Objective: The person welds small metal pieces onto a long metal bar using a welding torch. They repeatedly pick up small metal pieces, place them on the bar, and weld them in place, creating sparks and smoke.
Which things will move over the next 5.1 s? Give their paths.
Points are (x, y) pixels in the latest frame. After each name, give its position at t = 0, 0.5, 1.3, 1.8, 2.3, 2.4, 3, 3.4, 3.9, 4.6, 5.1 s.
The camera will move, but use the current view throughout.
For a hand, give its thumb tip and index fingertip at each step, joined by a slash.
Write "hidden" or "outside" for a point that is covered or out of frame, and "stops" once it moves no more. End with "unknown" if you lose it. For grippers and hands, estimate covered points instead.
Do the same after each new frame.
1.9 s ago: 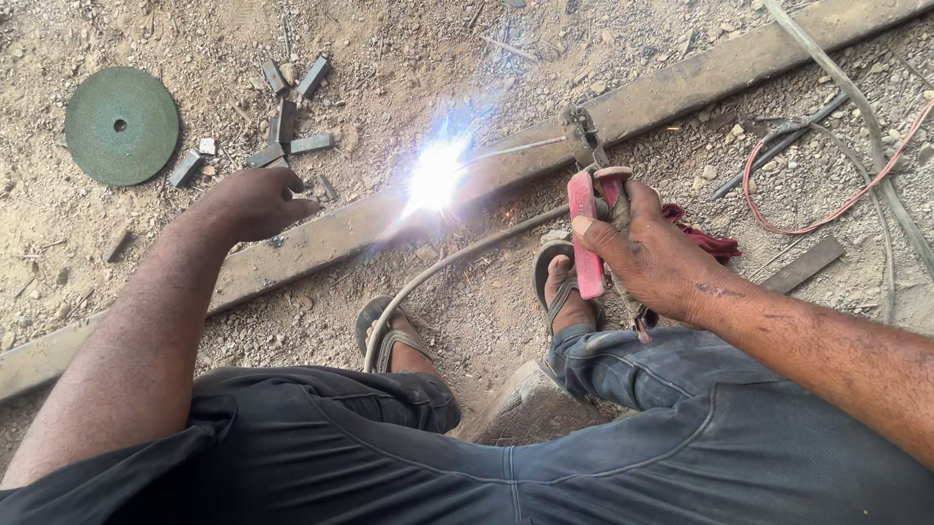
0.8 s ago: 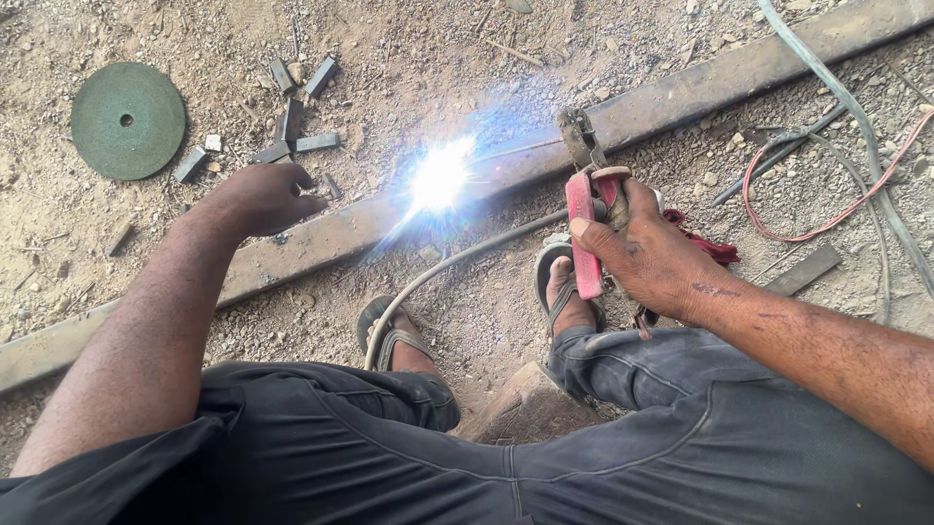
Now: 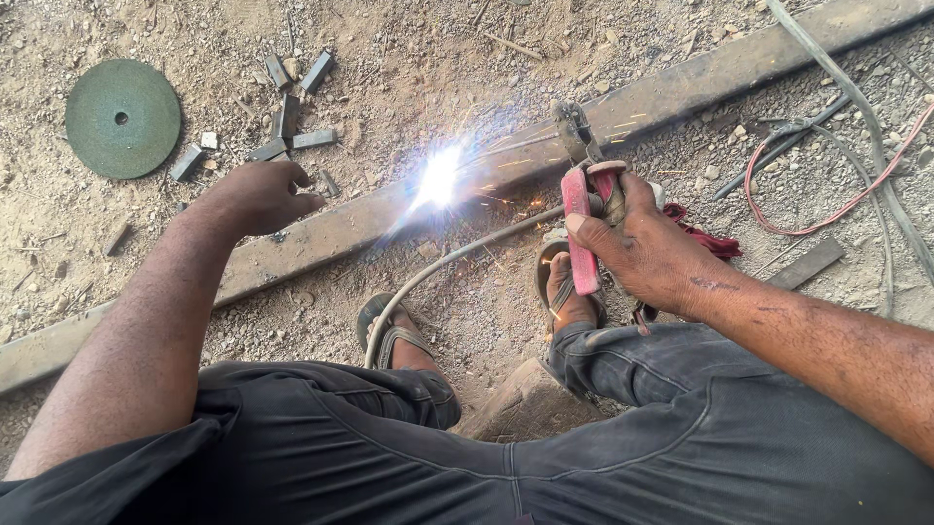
pink-handled welding electrode holder: (588, 201) (657, 143) (670, 140) (686, 138) (679, 149) (680, 151) (690, 151) (719, 140) (759, 148) hidden hidden
T-shaped welded metal piece: hidden (436, 182) (436, 182) (441, 188) (445, 192) (447, 193) (451, 197) (373, 99) stops
left hand: (321, 203)/(300, 185) (333, 205)/(315, 185) (384, 202)/(374, 177) (415, 187)/(422, 181) (435, 187)/(441, 189) (437, 191)/(446, 191) (451, 187)/(445, 193) (311, 136)/(310, 126) (253, 227)/(257, 221) (251, 292)/(252, 293) (263, 278)/(261, 278)
right hand: (572, 224)/(597, 183) (647, 157)/(679, 112) (665, 151)/(696, 111) (682, 148)/(703, 108) (677, 150)/(683, 125) (678, 152)/(684, 126) (690, 150)/(696, 115) (722, 139)/(716, 121) (751, 139)/(733, 133) unknown

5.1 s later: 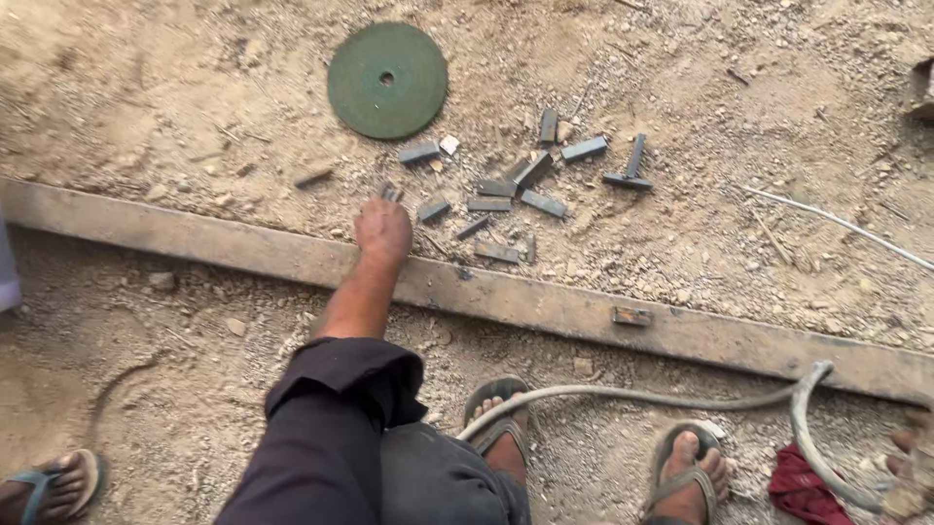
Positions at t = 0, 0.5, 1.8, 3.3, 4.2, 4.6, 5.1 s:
pink-handled welding electrode holder: hidden (921, 443) outside outside outside outside (889, 390)
short round metal rod: (397, 197) (383, 193) hidden (637, 274) (635, 275) (631, 271) (615, 262)
left hand: (392, 223)/(388, 220) (388, 209)/(378, 215) (464, 200)/(461, 201) (594, 269)/(598, 271) (600, 273)/(604, 271) (603, 273)/(606, 268) (566, 195)/(553, 200)
right hand: (922, 402)/(901, 378) (913, 403)/(896, 377) outside outside outside outside (840, 423)/(906, 363)

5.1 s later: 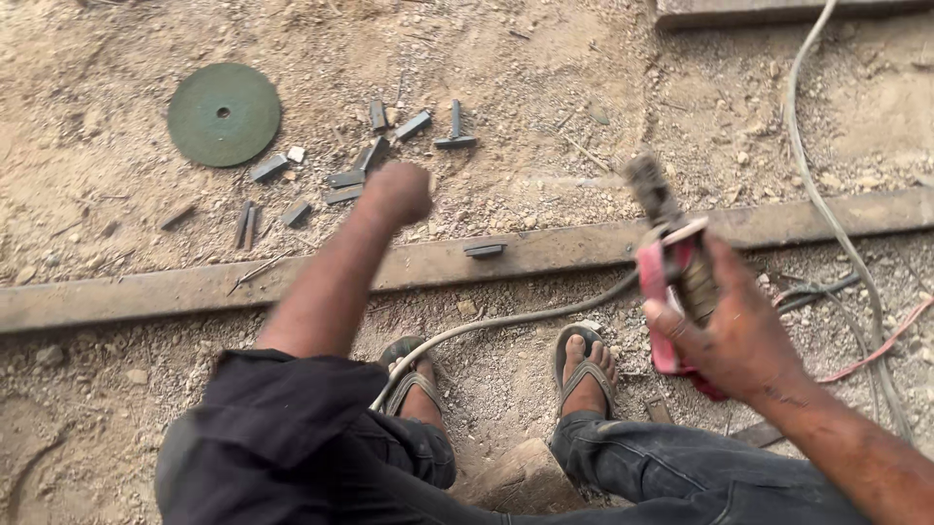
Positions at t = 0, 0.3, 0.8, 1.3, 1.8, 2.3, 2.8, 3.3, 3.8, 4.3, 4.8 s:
pink-handled welding electrode holder: (673, 270) (619, 273) (620, 260) (625, 262) (631, 259) (604, 272) (606, 272) (601, 280) (600, 280) (615, 263) (610, 264)
left hand: (416, 194)/(409, 202) (364, 190)/(365, 175) (355, 229)/(343, 221) stops
right hand: (643, 308)/(684, 245) (607, 338)/(649, 239) (609, 316)/(659, 233) (612, 320)/(661, 241) (617, 316)/(672, 233) (604, 334)/(643, 243) (605, 334)/(646, 245) (596, 345)/(623, 256) (600, 345)/(622, 255) (610, 331)/(650, 237) (606, 330)/(642, 236)

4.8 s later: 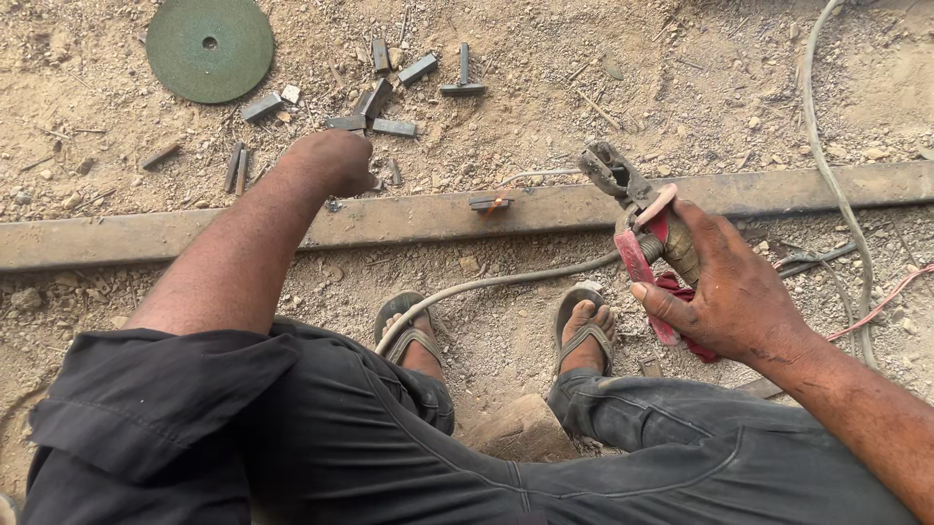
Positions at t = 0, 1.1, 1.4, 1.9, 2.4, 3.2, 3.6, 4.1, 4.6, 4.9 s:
pink-handled welding electrode holder: (644, 227) (611, 240) (608, 241) (608, 240) (654, 216) (682, 206) (709, 198) (712, 190) (745, 178) (743, 171)
small rectangular metal block: (370, 177) (370, 177) (370, 177) (370, 177) (370, 177) (370, 177) (383, 168) (396, 158) (500, 159) hidden
left hand: (370, 186)/(354, 174) (364, 185)/(353, 173) (366, 183)/(354, 172) (362, 188)/(350, 180) (371, 185)/(358, 172) (340, 129)/(342, 125) (368, 168)/(367, 171) (392, 156)/(387, 162) (482, 149)/(485, 154) (486, 158)/(485, 162)
right hand: (635, 294)/(678, 201) (611, 307)/(643, 206) (609, 309)/(635, 215) (601, 310)/(628, 212) (628, 277)/(664, 184) (658, 253)/(704, 178) (690, 231)/(725, 182) (692, 227)/(733, 174) (716, 208)/(746, 168) (723, 210)/(762, 158)

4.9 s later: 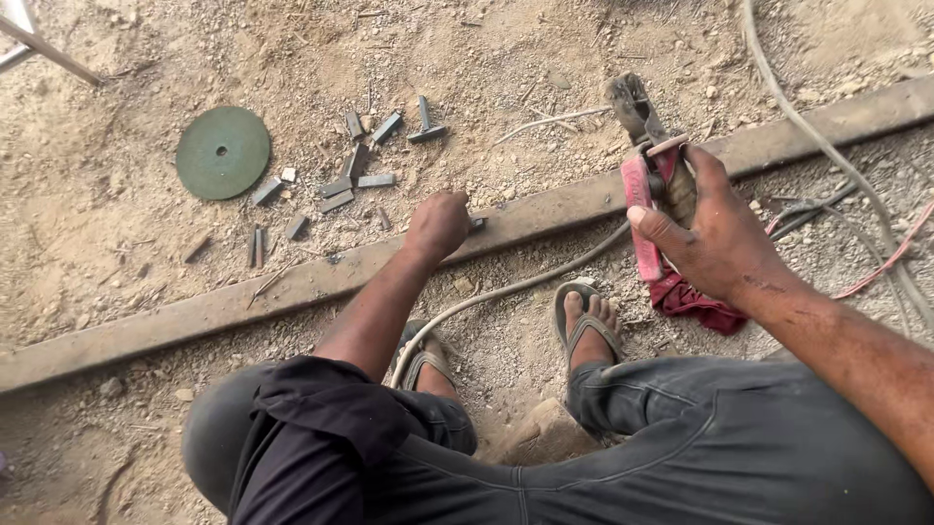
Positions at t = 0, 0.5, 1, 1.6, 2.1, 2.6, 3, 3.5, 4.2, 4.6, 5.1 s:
pink-handled welding electrode holder: (651, 175) (639, 191) (637, 192) (625, 203) (609, 217) (604, 222) (603, 224) (599, 229) (625, 212) (606, 221) (607, 217)
right hand: (632, 217)/(676, 155) (624, 230)/(674, 167) (622, 231)/(674, 168) (610, 239)/(659, 173) (599, 246)/(643, 192) (594, 248)/(634, 197) (594, 248)/(628, 202) (594, 254)/(627, 206) (615, 227)/(648, 188) (598, 241)/(622, 197) (598, 232)/(632, 191)

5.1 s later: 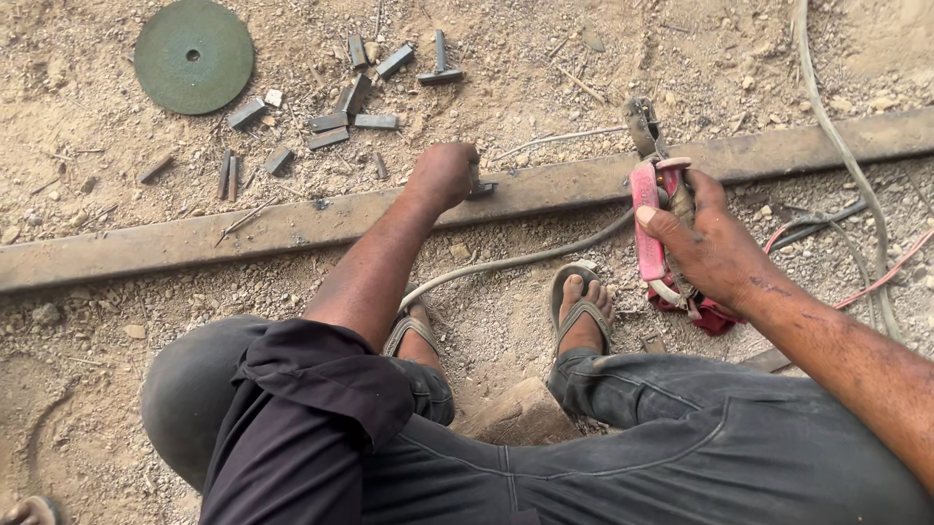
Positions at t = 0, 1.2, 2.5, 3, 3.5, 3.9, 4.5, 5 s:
pink-handled welding electrode holder: (652, 197) (510, 291) (517, 288) (517, 287) (517, 289) (515, 289) (516, 290) (526, 249)
small rectangular metal block: (476, 175) (437, 191) hidden hidden hidden hidden hidden hidden
left hand: (466, 168)/(474, 171) (352, 170)/(347, 161) (346, 175)/(354, 155) (346, 171)/(352, 149) (346, 171)/(351, 160) (344, 176)/(348, 162) (346, 171)/(349, 161) (364, 111)/(366, 91)
right hand: (644, 212)/(682, 172) (546, 349)/(501, 284) (551, 345)/(512, 281) (550, 348)/(507, 280) (544, 343)/(508, 279) (544, 347)/(504, 278) (551, 350)/(505, 279) (564, 301)/(521, 236)

